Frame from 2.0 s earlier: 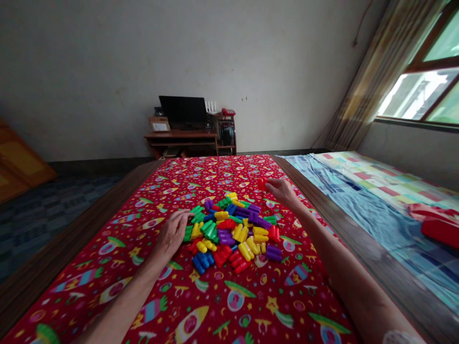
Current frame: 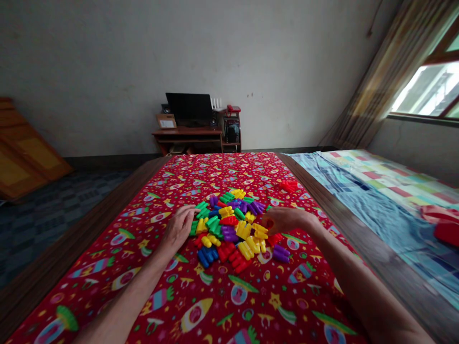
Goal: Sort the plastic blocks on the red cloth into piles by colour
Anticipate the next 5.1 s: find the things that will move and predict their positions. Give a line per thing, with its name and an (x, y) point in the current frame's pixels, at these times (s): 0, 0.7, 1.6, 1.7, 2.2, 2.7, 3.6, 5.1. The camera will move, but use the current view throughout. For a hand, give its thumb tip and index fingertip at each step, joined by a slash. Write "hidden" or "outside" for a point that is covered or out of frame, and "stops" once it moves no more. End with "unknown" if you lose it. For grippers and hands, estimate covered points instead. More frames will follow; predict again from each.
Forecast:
red plastic block: (229, 221) (229, 221) (229, 221) (229, 220) (288, 176) hidden hidden hidden
red plastic block: (226, 250) (226, 250) (226, 250) (226, 250) (226, 250) (226, 250) (248, 197) hidden
red plastic block: (240, 261) (240, 261) (240, 261) (240, 261) (240, 261) (240, 261) (240, 261) (263, 191)
right hand: (270, 236)/(264, 232) (267, 234)/(258, 228) (251, 199)/(246, 197) (232, 221)/(224, 217) (293, 179)/(287, 174) (270, 188)/(261, 187) (253, 195)/(250, 198) (261, 202)/(262, 195)

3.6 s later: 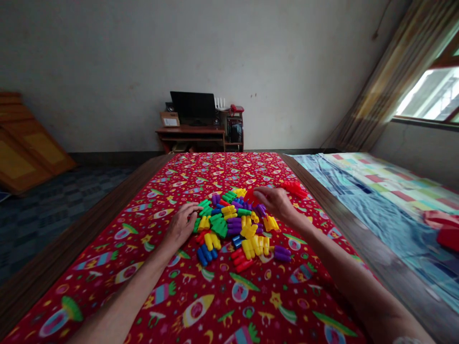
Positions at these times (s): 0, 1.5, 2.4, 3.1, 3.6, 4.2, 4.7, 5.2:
red plastic block: (241, 261) (267, 191) hidden hidden hidden hidden hidden hidden
red plastic block: (224, 203) (224, 203) (224, 203) (262, 175) (297, 180) hidden hidden hidden
red plastic block: (202, 238) (202, 238) (202, 238) (203, 234) (204, 231) (208, 211) (211, 209) (304, 174)
left hand: (196, 212)/(202, 211) (196, 212)/(202, 212) (208, 216)/(211, 215) (203, 230)/(202, 229) (203, 232)/(206, 222) (214, 211)/(210, 212) (213, 210)/(208, 198) (256, 272)/(268, 255)
right hand: (256, 194)/(252, 198) (263, 202)/(265, 195) (229, 202)/(230, 206) (261, 175)/(260, 175) (297, 179)/(295, 178) (216, 212)/(213, 211) (215, 210)/(213, 212) (301, 173)/(304, 176)

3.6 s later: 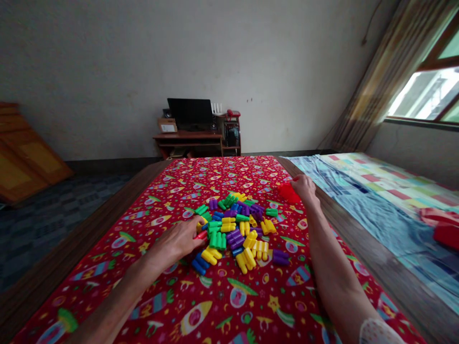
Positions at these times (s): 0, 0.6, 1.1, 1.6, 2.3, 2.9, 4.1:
red plastic block: (202, 236) (205, 216) (208, 214) (300, 176) hidden hidden hidden
left hand: (201, 237)/(204, 227) (211, 216)/(207, 217) (210, 215)/(204, 203) (254, 276)/(266, 258) (214, 226)/(223, 211) (186, 211)/(194, 202) (173, 208)/(189, 205)
right hand: (293, 181)/(291, 181) (213, 217)/(209, 216) (212, 215)/(209, 217) (297, 176)/(299, 178) (302, 177)/(300, 180) (225, 198)/(218, 204) (219, 233)/(216, 220)

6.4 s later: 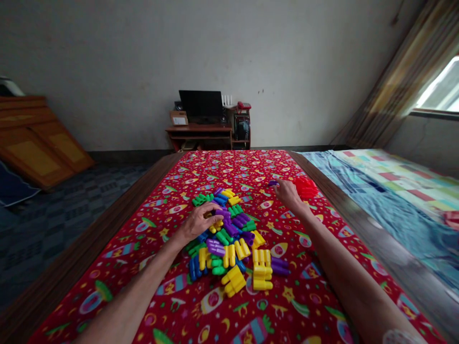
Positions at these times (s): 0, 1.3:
left hand: (223, 216)/(222, 213) (223, 206)/(225, 203)

